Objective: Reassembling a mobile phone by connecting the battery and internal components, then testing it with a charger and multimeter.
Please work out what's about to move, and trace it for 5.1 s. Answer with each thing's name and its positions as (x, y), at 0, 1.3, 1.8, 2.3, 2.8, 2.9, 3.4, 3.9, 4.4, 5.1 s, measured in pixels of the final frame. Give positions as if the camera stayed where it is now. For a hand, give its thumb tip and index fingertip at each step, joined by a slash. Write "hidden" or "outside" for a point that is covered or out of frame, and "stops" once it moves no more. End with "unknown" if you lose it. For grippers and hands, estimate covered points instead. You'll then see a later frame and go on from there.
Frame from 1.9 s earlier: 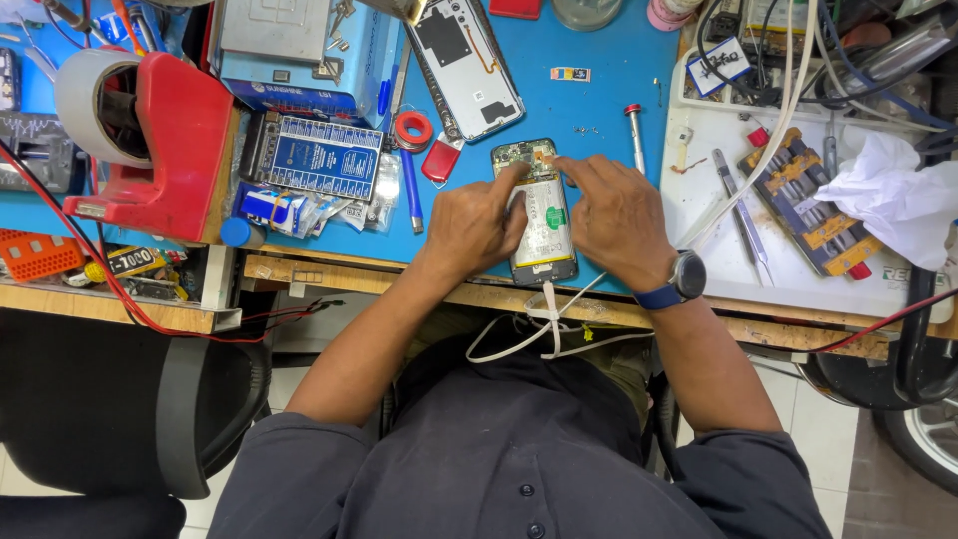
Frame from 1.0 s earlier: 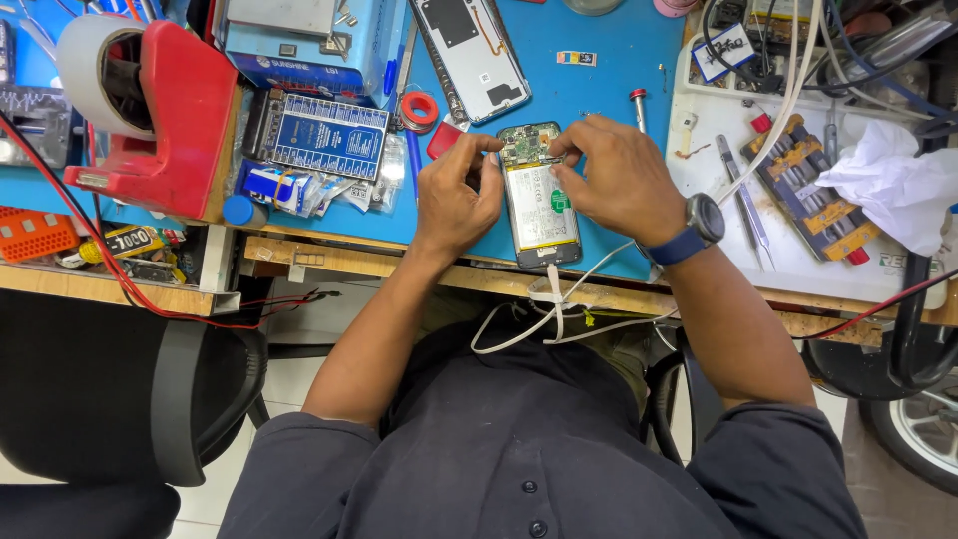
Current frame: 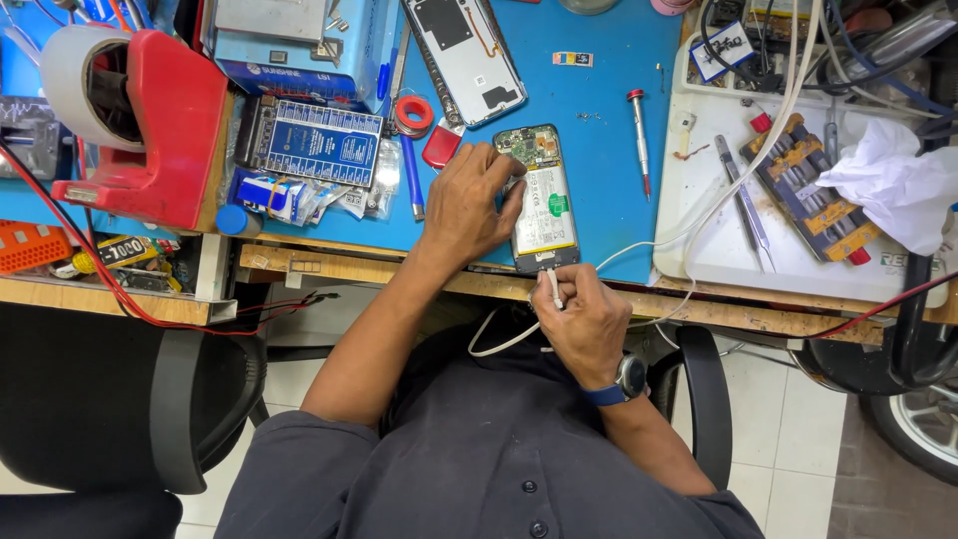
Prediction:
white charging cable: (555, 299) (556, 330) (555, 330) (580, 299) (591, 286) (592, 287) (562, 303) stops
left hand: (521, 181)/(519, 174) (531, 160)/(543, 159) (535, 161)/(541, 155) (537, 187)/(545, 166) (530, 194)/(562, 120) (527, 200)/(555, 114) (496, 191)/(514, 172) (507, 197)/(519, 180) (514, 199)/(516, 185) (515, 200)/(516, 186)
right hand: (547, 275)/(557, 283) (536, 322)/(547, 317) (535, 321)/(544, 316) (582, 275)/(592, 259) (568, 186)/(579, 159) (562, 171)/(568, 150) (564, 164)/(556, 155) (560, 172)/(555, 166) (557, 161)/(557, 162) (555, 162)/(554, 163)

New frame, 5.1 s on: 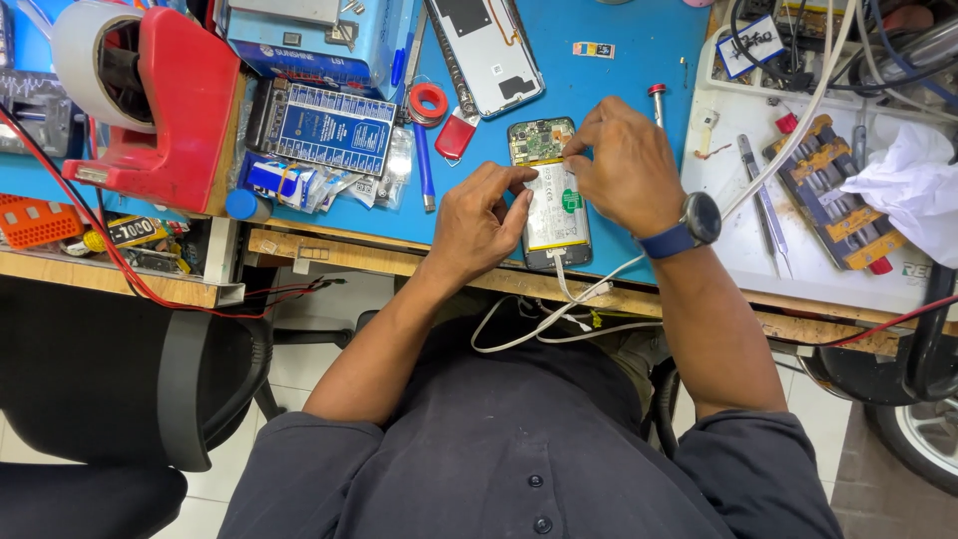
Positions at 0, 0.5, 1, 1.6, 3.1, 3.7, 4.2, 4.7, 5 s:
opened smartphone with exposed battery: (549, 195) (550, 193) (550, 192) (549, 193) (548, 193) (554, 200) (561, 206) stops
left hand: (528, 192)/(530, 177) (529, 192)/(534, 175) (531, 191)/(536, 175) (537, 183)/(540, 161) (519, 202)/(535, 187) (555, 265)/(553, 249) (544, 202)/(539, 178) (551, 204)/(549, 176) (540, 199)/(538, 174)
right hand: (571, 154)/(570, 155) (569, 150)/(573, 151) (567, 153)/(571, 153) (571, 157)/(571, 152) (606, 185)/(568, 164) (595, 178)/(560, 168) (596, 180)/(564, 176) (610, 187)/(573, 173) (587, 192)/(564, 175)

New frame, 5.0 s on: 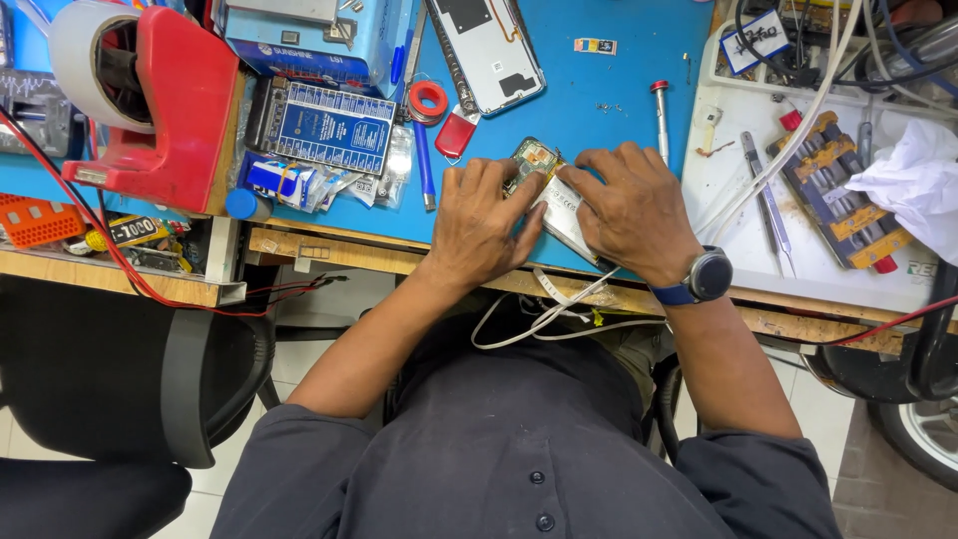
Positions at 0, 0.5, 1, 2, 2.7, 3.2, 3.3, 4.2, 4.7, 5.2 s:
opened smartphone with exposed battery: (563, 204) (571, 200) (578, 203) (582, 202) stops
red multimeter probe with lead: (892, 322) (892, 322) (892, 322) (880, 327) (679, 459) (631, 428) (630, 426) (498, 245) (519, 199) (475, 238)
black multimeter probe with lead: hidden hidden hidden hidden (695, 477) (624, 442) (631, 455) (728, 285) (594, 323) (627, 338)
left hand: (540, 200)/(539, 174) (499, 183)/(510, 169) (511, 196)/(522, 188) (525, 262)/(538, 251) (668, 420)/(667, 384) (650, 412)/(639, 400) (653, 431)/(662, 408) (516, 242)/(531, 226) (538, 225)/(552, 207) (514, 247)/(519, 241)
right hand: (588, 192)/(565, 175) (554, 226)/(561, 174) (567, 232)/(566, 183) (943, 282)/(932, 282) outside (583, 395)/(574, 348) (586, 346)/(572, 326) (681, 244)/(692, 233) (566, 323)/(564, 317) (586, 298)/(611, 300)

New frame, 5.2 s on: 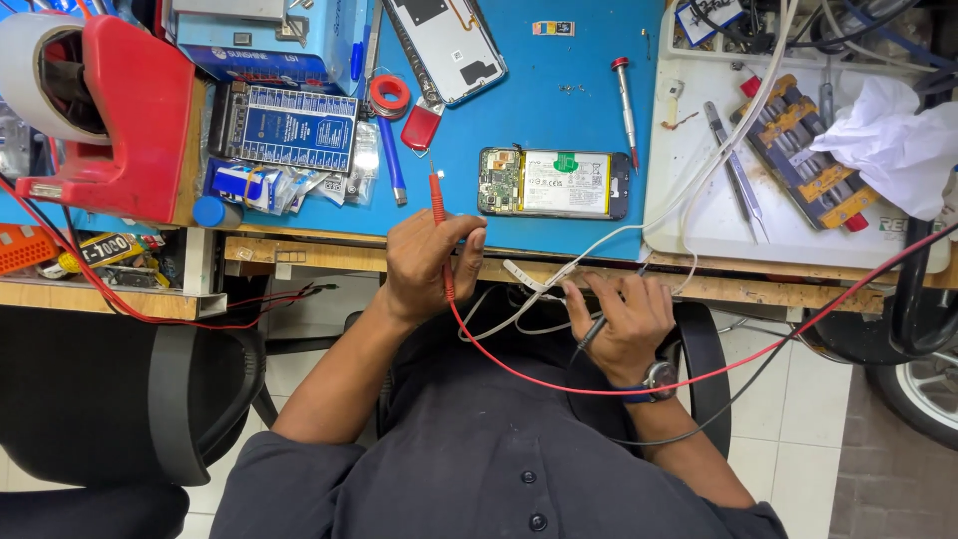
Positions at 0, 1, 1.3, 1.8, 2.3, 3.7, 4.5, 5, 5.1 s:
opened smartphone with exposed battery: (554, 183) (532, 199) (529, 200) (528, 213) (524, 212) (524, 212) (554, 212) (532, 209) (532, 209)
white charging cable: (542, 292) (584, 258) (575, 264) (581, 270) (582, 288) (581, 289) (583, 295) (549, 304) (549, 304)
red multimeter probe with lead: (440, 225) (529, 169) (517, 173) (515, 179) (509, 173) (507, 175) (547, 170) (425, 190) (419, 204)
black multimeter probe with lead: (606, 317) (673, 246) (645, 242) (635, 250) (633, 255) (623, 251) (653, 228) (659, 207) (629, 202)
left hand: (483, 233)/(488, 226) (524, 231)/(548, 188) (521, 241)/(539, 189) (510, 255)/(536, 195) (519, 253)/(543, 190) (525, 249)/(538, 196) (550, 255)/(566, 196) (462, 193)/(458, 132) (445, 208)/(439, 139)
right hand: (564, 280)/(588, 281) (636, 217)/(629, 205) (610, 219)/(608, 216) (597, 222)/(593, 216) (600, 232)/(600, 234) (592, 231)/(589, 235) (615, 203)/(609, 182) (636, 185)/(616, 145) (644, 197)/(589, 148)

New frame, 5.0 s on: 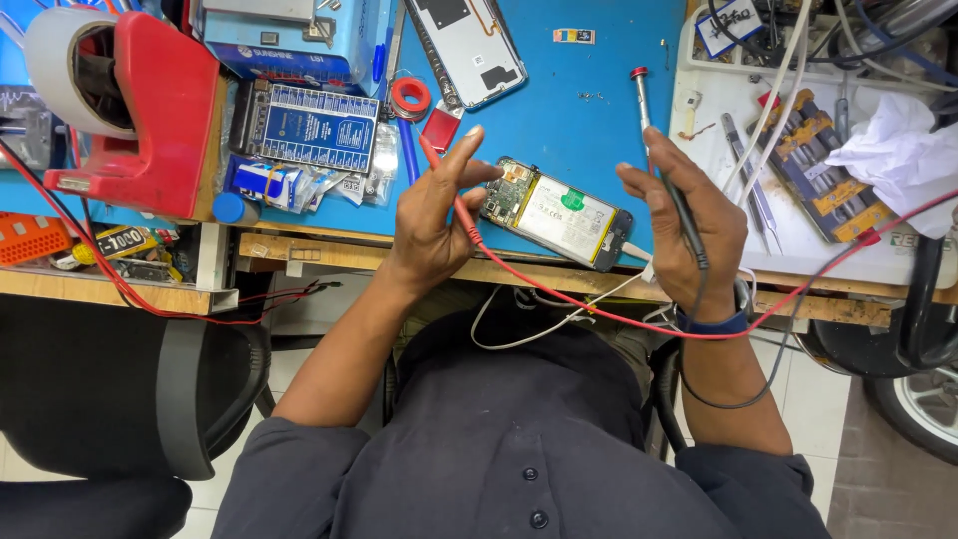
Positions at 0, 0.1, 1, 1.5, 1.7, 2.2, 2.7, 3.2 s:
opened smartphone with exposed battery: (557, 214) (557, 214) (534, 210) (543, 212) stops
red multimeter probe with lead: (451, 192) (444, 205) (478, 234) (496, 243) stops
black multimeter probe with lead: (683, 216) (653, 210) (564, 214) (584, 200) (584, 197) (586, 198) (595, 182) (592, 176)
left hand: (486, 196)/(485, 136) (469, 211)/(466, 142) (497, 219)/(507, 200) (519, 220)/(526, 204) stops
right hand: (661, 193)/(641, 153) (670, 205)/(614, 155) (548, 203)/(530, 181) (563, 194)/(545, 171) (565, 190)/(547, 169) (568, 189)/(550, 156) (552, 183)/(554, 170) (552, 176)/(549, 171)

